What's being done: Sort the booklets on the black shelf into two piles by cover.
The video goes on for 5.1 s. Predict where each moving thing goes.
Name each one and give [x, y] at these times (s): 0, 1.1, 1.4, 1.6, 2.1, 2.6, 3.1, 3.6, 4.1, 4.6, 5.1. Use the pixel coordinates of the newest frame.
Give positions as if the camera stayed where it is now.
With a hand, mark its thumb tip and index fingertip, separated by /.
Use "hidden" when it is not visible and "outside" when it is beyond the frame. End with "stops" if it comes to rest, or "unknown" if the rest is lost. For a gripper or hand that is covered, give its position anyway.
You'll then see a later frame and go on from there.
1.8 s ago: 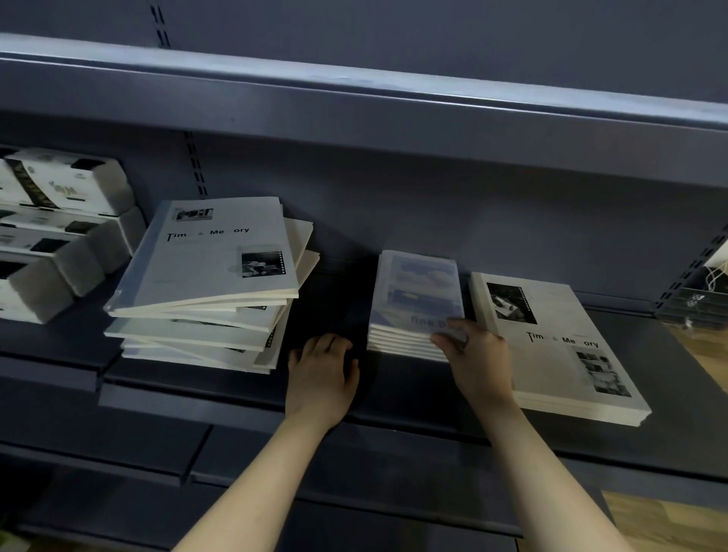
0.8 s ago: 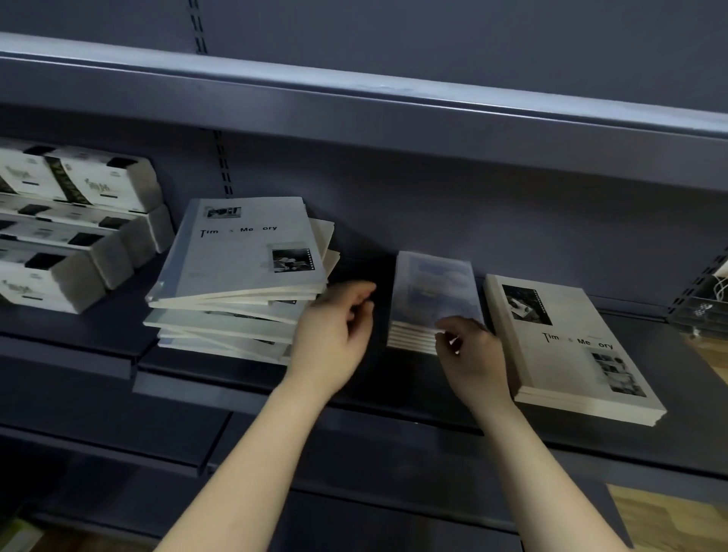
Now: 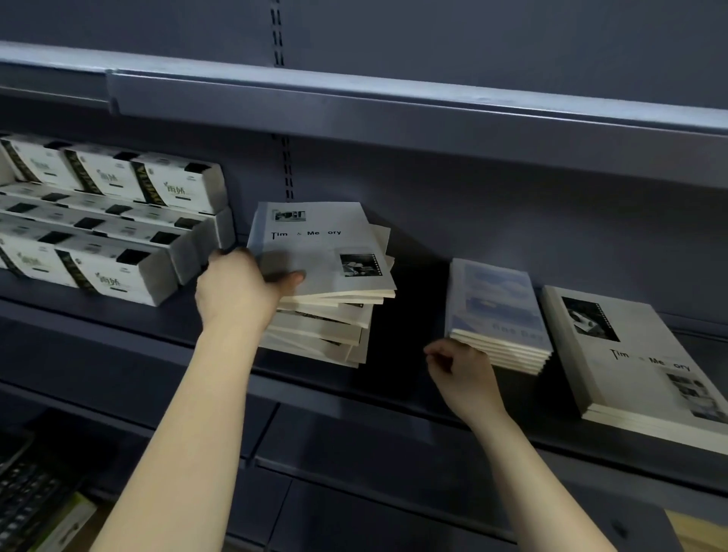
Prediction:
white Time & Memory booklet with blue spine: [320, 247] [525, 273] [600, 303] [648, 314] [663, 370] [654, 372] [641, 357] [639, 351] stops
left hand: [305, 272]/[250, 269] [500, 311]/[480, 286] [566, 342]/[547, 309] [593, 355]/[577, 337] [569, 397]/[557, 392] [570, 400]/[552, 399] [568, 400]/[546, 403] [563, 401]/[547, 402] [563, 399]/[548, 401] [550, 387]/[547, 376] [326, 292]/[316, 282]
right hand: [430, 358]/[420, 351] [589, 353]/[581, 354] [661, 386]/[663, 376] [726, 397]/outside outside [700, 451]/[723, 430] [698, 439]/[709, 408] [695, 431]/[702, 403] [694, 427]/[703, 402] [696, 405]/[687, 399] [523, 373]/[515, 371]

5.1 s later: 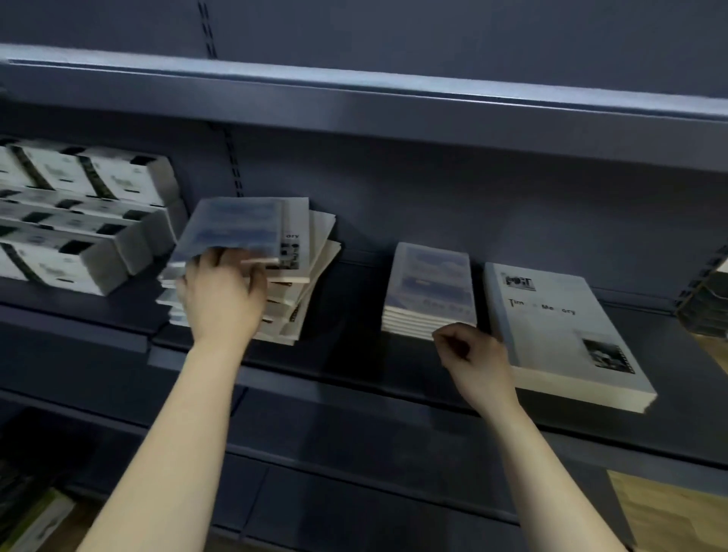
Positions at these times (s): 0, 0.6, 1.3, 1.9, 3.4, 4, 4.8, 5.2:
small blue fine Day booklet: [231, 229] [240, 224] [397, 245] [444, 267] [431, 275] stops
white Time & Memory booklet with beige spine: [289, 244] [289, 244] [289, 244] [289, 244] [289, 244] [289, 244] [289, 244] [256, 237]
left hand: [249, 270]/[242, 263] [233, 241]/[184, 236] [350, 264]/[349, 252] [391, 294]/[391, 285] [371, 328]/[371, 328] [372, 327]/[371, 326] [247, 259]/[252, 245] [230, 259]/[182, 254]
right hand: [439, 341]/[431, 339] [388, 327]/[380, 327] [441, 299]/[432, 299] [486, 309]/[489, 303] [446, 316]/[462, 306] [451, 315]/[454, 310] [404, 348]/[396, 344] [371, 345]/[364, 339]

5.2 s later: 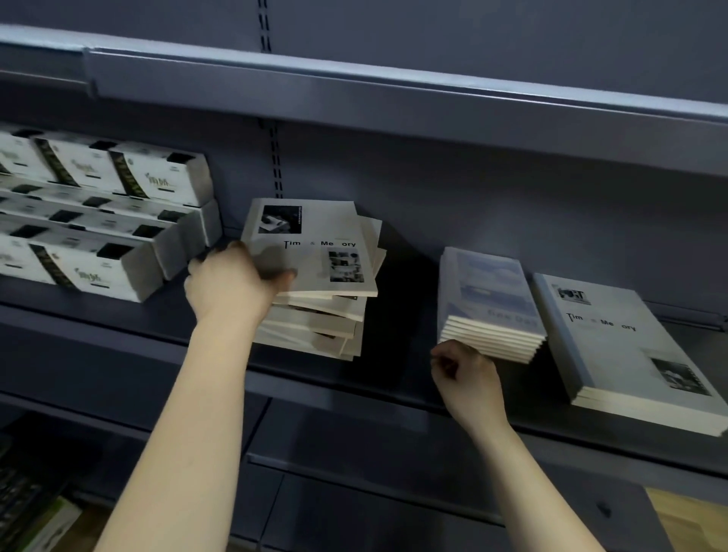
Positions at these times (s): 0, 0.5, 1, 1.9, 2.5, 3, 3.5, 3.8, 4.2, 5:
white Time & Memory booklet with beige spine: [309, 245] [320, 236] [490, 272] [648, 358] [639, 348] [631, 339] stops
left hand: [294, 271]/[240, 263] [276, 242]/[270, 229] [444, 306]/[432, 289] [536, 388]/[533, 388] [530, 391]/[525, 388] [529, 390]/[523, 391] [530, 390]/[523, 389] [523, 385]/[525, 377] [428, 316]/[436, 298] [285, 266]/[243, 268]
right hand: [437, 363]/[429, 356] [441, 367]/[432, 357] [540, 340]/[537, 331] outside [683, 417]/[707, 381] [670, 403]/[697, 373] [667, 403]/[694, 377] [678, 407]/[702, 390] [591, 393]/[584, 388] [478, 377]/[474, 372]

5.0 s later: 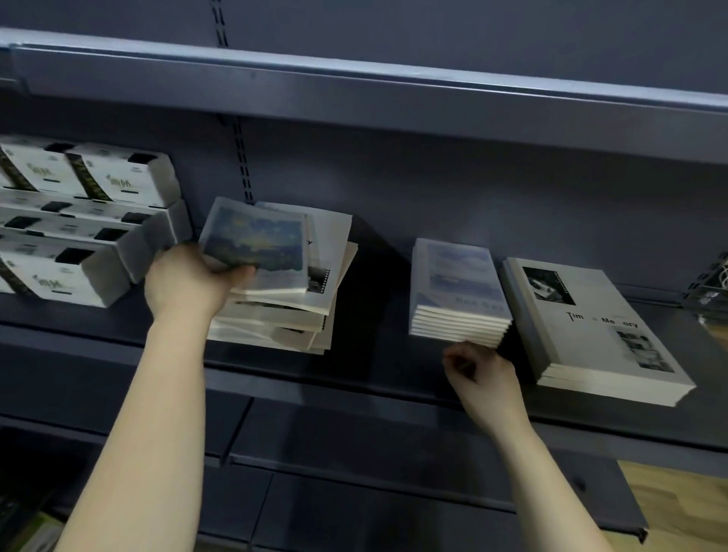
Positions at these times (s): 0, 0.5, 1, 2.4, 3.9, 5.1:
small booklet with sky lantern cover: [257, 244] [388, 227] [483, 272] [460, 272] stops
white Time & Memory booklet with blue spine: [321, 250] [321, 250] [321, 250] [321, 250] [281, 251] [450, 246]
left hand: [250, 263]/[207, 267] [345, 250]/[341, 237] [454, 302]/[444, 286] [397, 344]/[396, 339] [251, 259]/[233, 258] [402, 280]/[394, 266]
right hand: [447, 363]/[442, 359] [478, 347]/[464, 342] [526, 333]/[516, 330] [489, 313]/[496, 303] [433, 359]/[431, 357] [510, 321]/[505, 307]

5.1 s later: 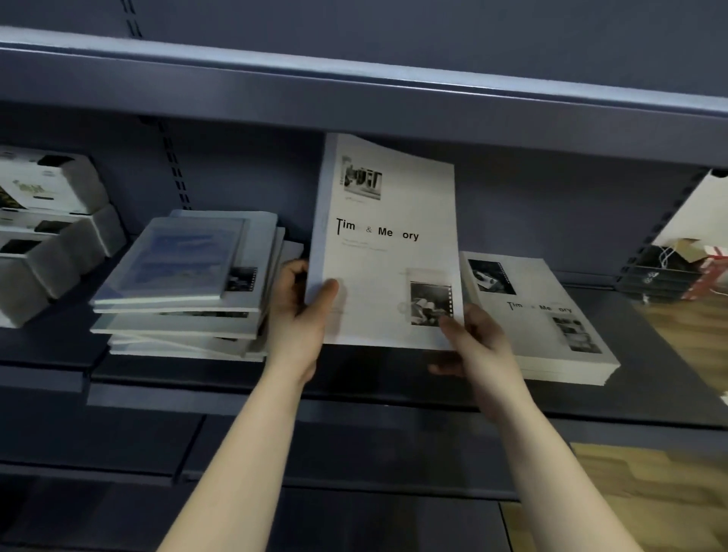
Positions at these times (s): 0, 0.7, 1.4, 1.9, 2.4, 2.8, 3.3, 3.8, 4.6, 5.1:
white Time & Memory booklet with blue spine: [387, 244] [548, 309] [543, 316] [533, 304] stops
small blue fine Day booklet: [176, 257] [176, 257] [176, 257] [176, 257] [176, 257] [176, 257] [176, 257] [176, 257] [194, 258] [236, 233]
left hand: [334, 281]/[323, 267] [479, 354]/[475, 362] [463, 362]/[461, 360] [463, 362]/[462, 361] [463, 362]/[462, 361] [464, 363]/[463, 361] [432, 354]/[437, 343] [275, 294]/[275, 283] [174, 276]/[128, 275] [197, 255]/[178, 237]
right hand: [443, 317]/[439, 302] [623, 358]/[616, 335] [584, 381]/[602, 357] [576, 363]/[593, 340] [570, 357]/[589, 338] [570, 362]/[588, 342] [522, 368]/[518, 364] [406, 369]/[398, 364] [357, 366]/[352, 359] [368, 357]/[361, 354]

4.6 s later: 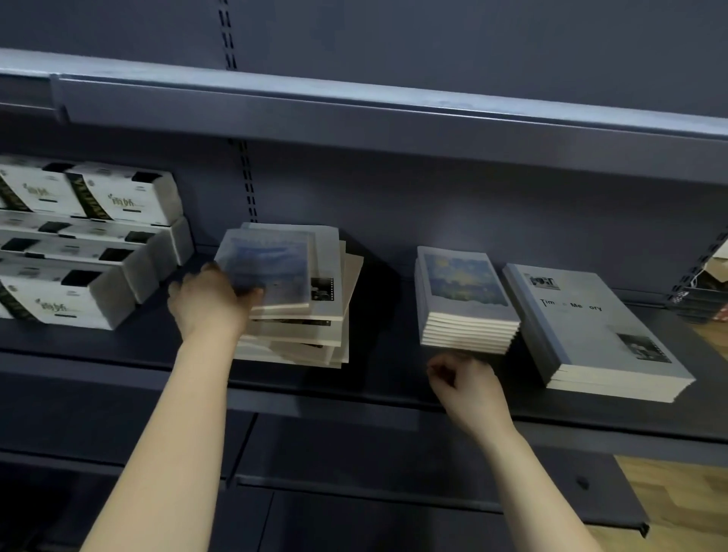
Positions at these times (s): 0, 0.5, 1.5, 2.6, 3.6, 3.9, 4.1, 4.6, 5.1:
small blue fine Day booklet: [265, 269] [315, 247] [485, 287] [467, 278] stops
white Time & Memory booklet with blue spine: [324, 270] [324, 270] [324, 270] [324, 270] [324, 270] [324, 270] [324, 270] [293, 265] [395, 251]
left hand: [261, 285]/[218, 283] [297, 266]/[281, 250] [423, 325]/[422, 321] [415, 347]/[412, 336] [407, 329]/[411, 312] [309, 292]/[302, 287] [270, 293]/[231, 290] [243, 278]/[219, 271] [343, 290]/[336, 276]
right hand: [432, 375]/[425, 369] [444, 367]/[436, 364] [536, 315]/[529, 314] [486, 315]/[495, 299] [496, 353]/[505, 318] [466, 377]/[464, 359] [440, 373]/[437, 360] [435, 376]/[429, 358] [471, 339]/[469, 325]

